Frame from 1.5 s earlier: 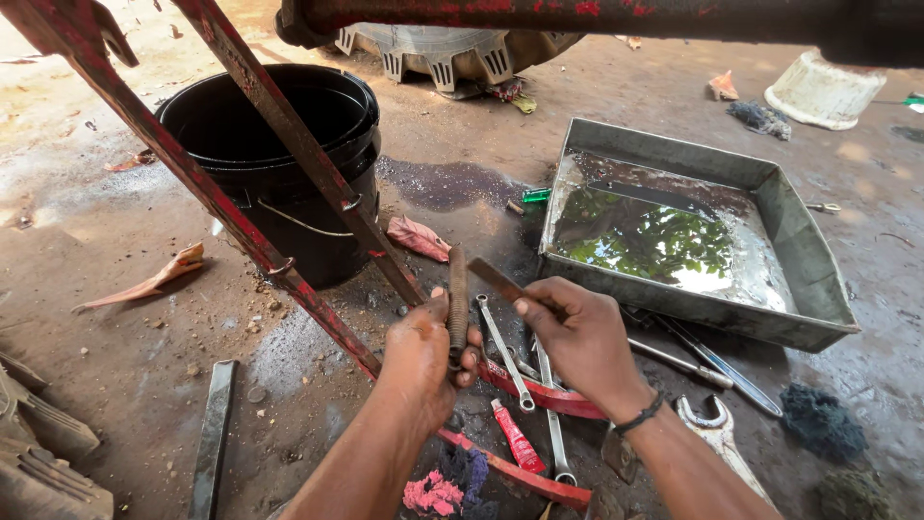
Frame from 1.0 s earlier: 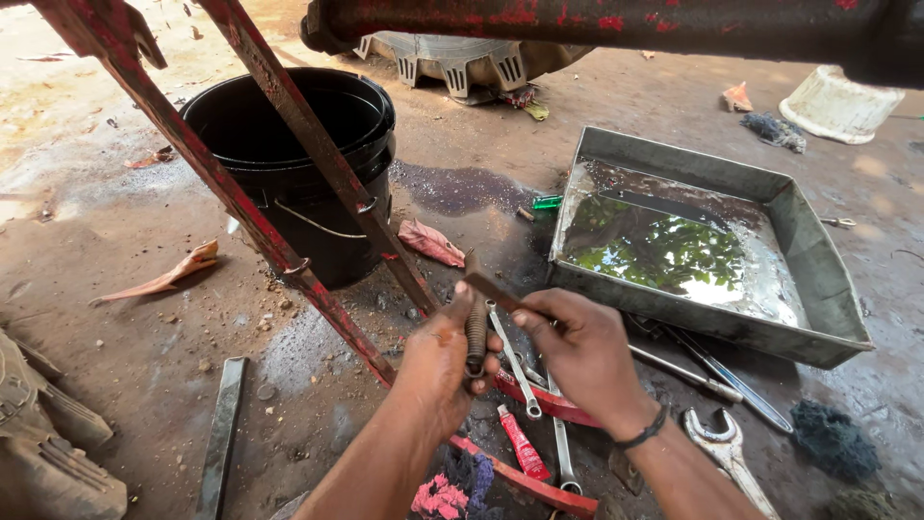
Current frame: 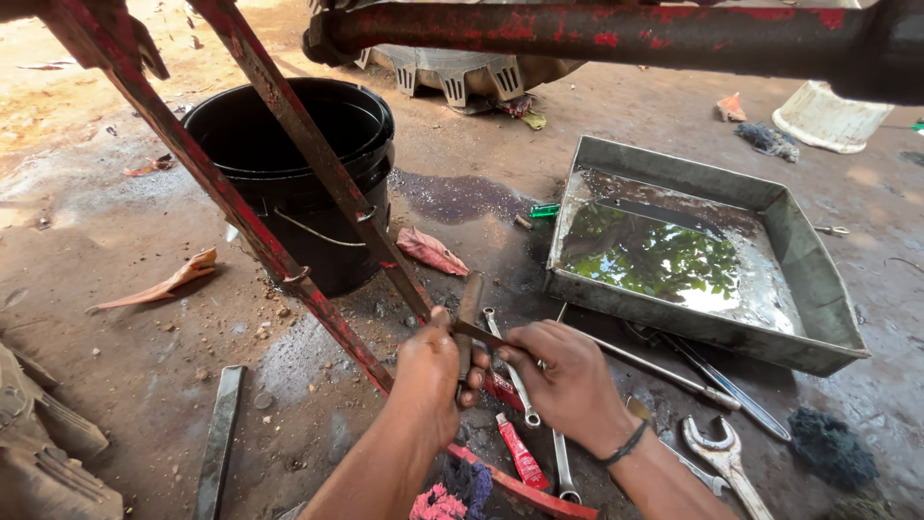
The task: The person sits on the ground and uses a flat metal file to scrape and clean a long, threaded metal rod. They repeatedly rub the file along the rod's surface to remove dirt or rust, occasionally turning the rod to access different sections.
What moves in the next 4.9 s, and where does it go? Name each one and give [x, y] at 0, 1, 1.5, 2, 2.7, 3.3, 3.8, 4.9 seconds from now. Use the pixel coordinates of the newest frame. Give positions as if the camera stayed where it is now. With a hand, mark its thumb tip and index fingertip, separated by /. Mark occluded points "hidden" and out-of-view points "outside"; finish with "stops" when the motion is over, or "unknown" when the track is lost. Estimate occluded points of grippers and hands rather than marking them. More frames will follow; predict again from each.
long rusty coil spring (threaded-looking rod): [463, 335] [432, 304] [440, 310] [443, 306] [437, 319] [436, 318] [449, 334] [441, 347]
flat dark metal file: [489, 338] [491, 339] [510, 333] [504, 335] [498, 342] [502, 330] [495, 332] [505, 334]
left hand: [439, 312]/[473, 337] [416, 278]/[439, 295] [421, 285]/[447, 285] [421, 283]/[442, 279] [416, 277]/[447, 278] [414, 279]/[439, 278] [424, 287]/[438, 282] [405, 276]/[441, 297]
right hand: [506, 352]/[510, 342] [526, 348]/[515, 335] [541, 331]/[528, 322] [528, 340]/[514, 327] [538, 349]/[515, 328] [527, 343]/[515, 327] [526, 342]/[507, 331] [540, 341]/[519, 322]

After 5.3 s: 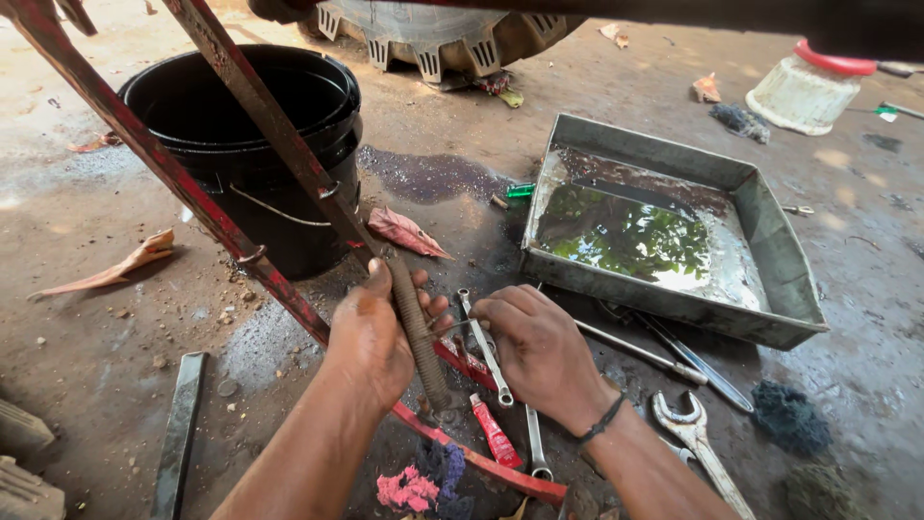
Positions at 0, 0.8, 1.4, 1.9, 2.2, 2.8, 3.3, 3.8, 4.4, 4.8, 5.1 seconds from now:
long rusty coil spring (threaded-looking rod): [416, 331] [402, 329] [411, 384] [414, 370] [416, 342] [409, 328] [403, 333] [395, 324] [389, 321] [388, 334] [393, 333]
flat dark metal file: [462, 324] [470, 327] [472, 318] [465, 323] [444, 328] [460, 321] [457, 317] [435, 334] [460, 331] [465, 326] [448, 342]
left hand: [374, 258]/[418, 277] [352, 254]/[402, 272] [465, 296]/[464, 325] [462, 307]/[458, 322] [399, 258]/[425, 286] [377, 254]/[408, 263] [371, 249]/[409, 258] [360, 235]/[388, 259] [335, 243]/[380, 256] [330, 230]/[363, 264] [337, 236]/[376, 263]
right hand: [496, 326]/[475, 310] [509, 325]/[486, 314] [490, 321]/[475, 302] [473, 327]/[473, 309] [488, 340]/[459, 329] [497, 325]/[475, 306] [496, 323]/[476, 305] [485, 341]/[458, 323] [498, 335]/[477, 321] [505, 332]/[481, 312] [492, 347]/[463, 327]

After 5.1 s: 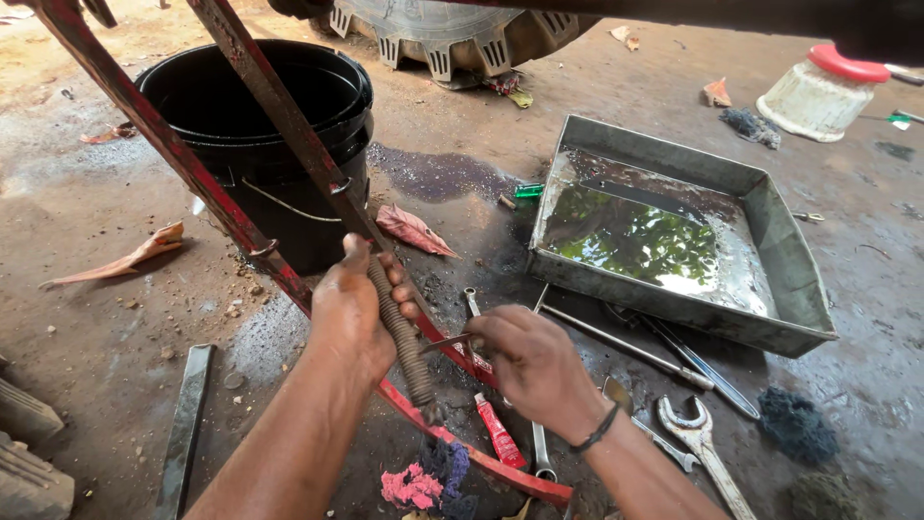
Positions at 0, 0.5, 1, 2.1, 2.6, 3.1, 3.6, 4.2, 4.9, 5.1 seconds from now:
long rusty coil spring (threaded-looking rod): [401, 331] [398, 326] [434, 300] [437, 308] [431, 297] [450, 301] [455, 306] [456, 334] [451, 335] [462, 341]
flat dark metal file: [456, 341] [486, 304] [468, 291] [479, 285] [466, 282] [488, 287] [504, 288] [494, 277] [501, 288] [482, 279]
left hand: [348, 233]/[386, 261] [337, 244]/[375, 265] [378, 251]/[391, 260] [428, 288]/[445, 302] [411, 280]/[444, 302] [433, 286]/[460, 315] [447, 281]/[464, 316] [468, 292]/[467, 323] [470, 297]/[465, 326] [475, 306]/[475, 332]
right hand: [500, 347]/[471, 326] [508, 314]/[500, 304] [483, 311]/[478, 312] [511, 305]/[504, 289] [524, 310]/[504, 287] [518, 307]/[520, 291] [528, 299]/[530, 291] [525, 303]/[530, 296] [533, 303]/[535, 295] [519, 304]/[524, 298]

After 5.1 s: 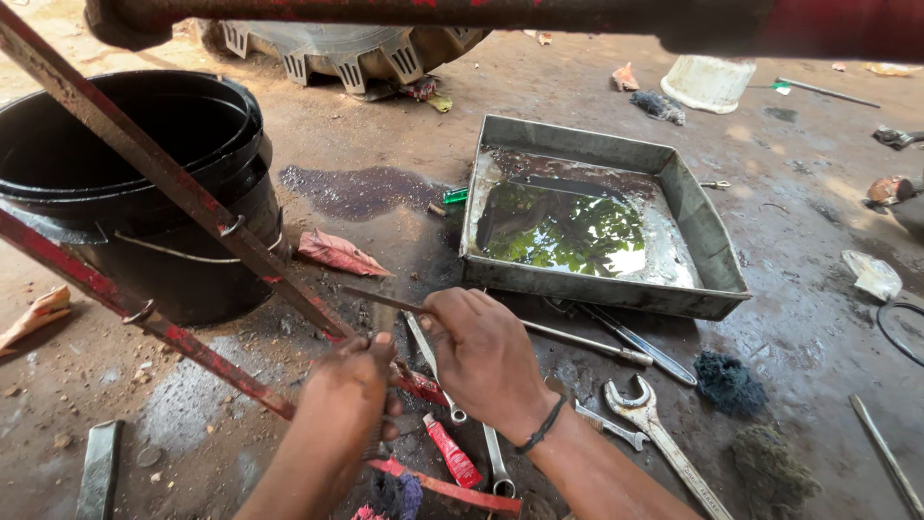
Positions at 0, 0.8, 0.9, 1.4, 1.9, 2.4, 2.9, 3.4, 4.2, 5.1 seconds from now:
long rusty coil spring (threaded-looking rod): [380, 368] [376, 373] [384, 370] [381, 393] [370, 373] [372, 393] [367, 375] [373, 362] [369, 367] [378, 353]
flat dark metal file: [387, 300] [417, 305] [397, 297] [387, 308] [386, 313] [399, 319] [401, 320] [393, 296] [407, 303] [398, 301]
left hand: [389, 329]/[394, 356] [380, 324]/[391, 356] [392, 326]/[397, 356] [384, 326]/[397, 356] [368, 322]/[383, 347] [383, 330]/[388, 351] [361, 332]/[384, 330] [382, 329]/[388, 343] [380, 326]/[385, 340] [393, 328]/[393, 326]
right hand: [431, 322]/[435, 314] [444, 320]/[453, 317] [432, 321]/[438, 314] [426, 331]/[427, 321] [429, 330]/[420, 313] [435, 330]/[436, 323] [436, 333]/[433, 321] [435, 325]/[422, 295] [446, 312]/[447, 303] [433, 315]/[432, 300]

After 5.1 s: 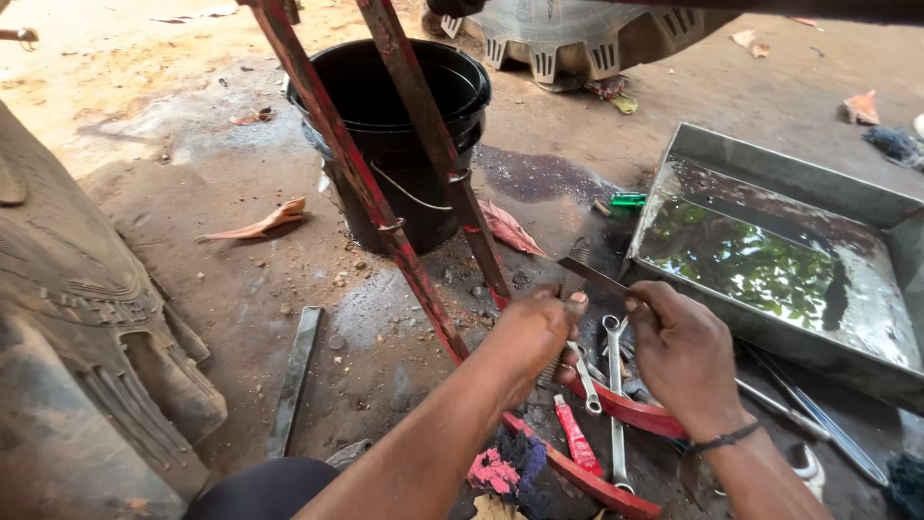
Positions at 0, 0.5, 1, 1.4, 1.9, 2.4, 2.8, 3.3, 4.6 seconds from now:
long rusty coil spring (threaded-looking rod): [563, 321] [570, 326] [561, 315] [562, 302] [561, 303] [557, 294] [555, 287] [557, 297] [562, 303]
flat dark metal file: [599, 279] [601, 282] [595, 286] [601, 291] [598, 282] [599, 277] [601, 284] [608, 274] [600, 300]
left hand: [585, 302]/[580, 301] [584, 302]/[582, 302] [579, 298]/[570, 295] [562, 282]/[574, 301] [577, 300]/[570, 305] [557, 282]/[568, 305] [573, 287]/[566, 296] [557, 279]/[562, 293] [563, 295]/[575, 306]
right hand: [631, 300]/[633, 286] [628, 307]/[633, 293] [626, 308]/[629, 295] [634, 310]/[632, 295] [629, 306]/[632, 297] [633, 299]/[633, 288] [633, 307]/[634, 297] [638, 305]/[639, 283] [625, 318]/[627, 310]

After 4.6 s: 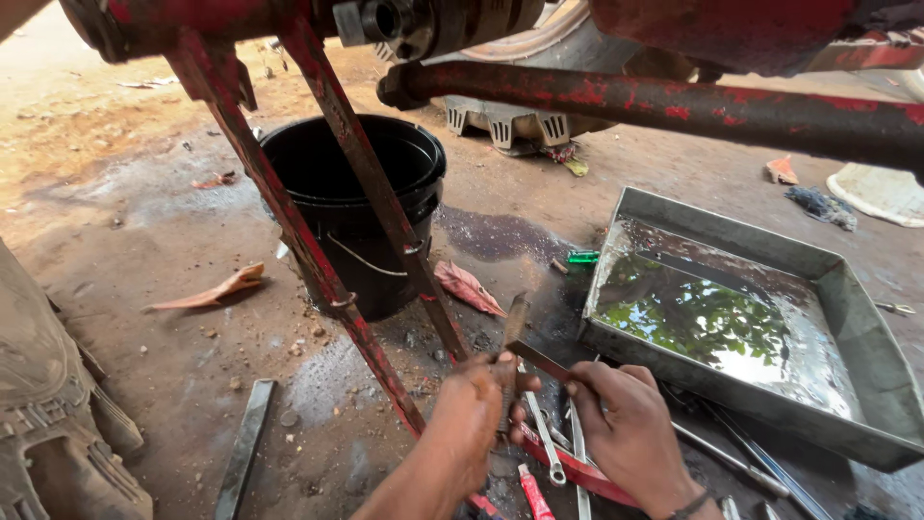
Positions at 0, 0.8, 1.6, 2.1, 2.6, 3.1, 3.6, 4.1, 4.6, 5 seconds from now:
long rusty coil spring (threaded-looking rod): [508, 368] [513, 360] [512, 372] [506, 357] [505, 367] [503, 356] [510, 351] [507, 379] [508, 390] [518, 400]
left hand: [508, 360]/[521, 371] [510, 372]/[518, 367] [520, 373]/[517, 368] [504, 358]/[512, 354] [494, 358]/[506, 366] [492, 344]/[514, 366] [502, 337]/[516, 361] [501, 360]/[516, 375] [498, 358]/[523, 378] [509, 359]/[525, 381]

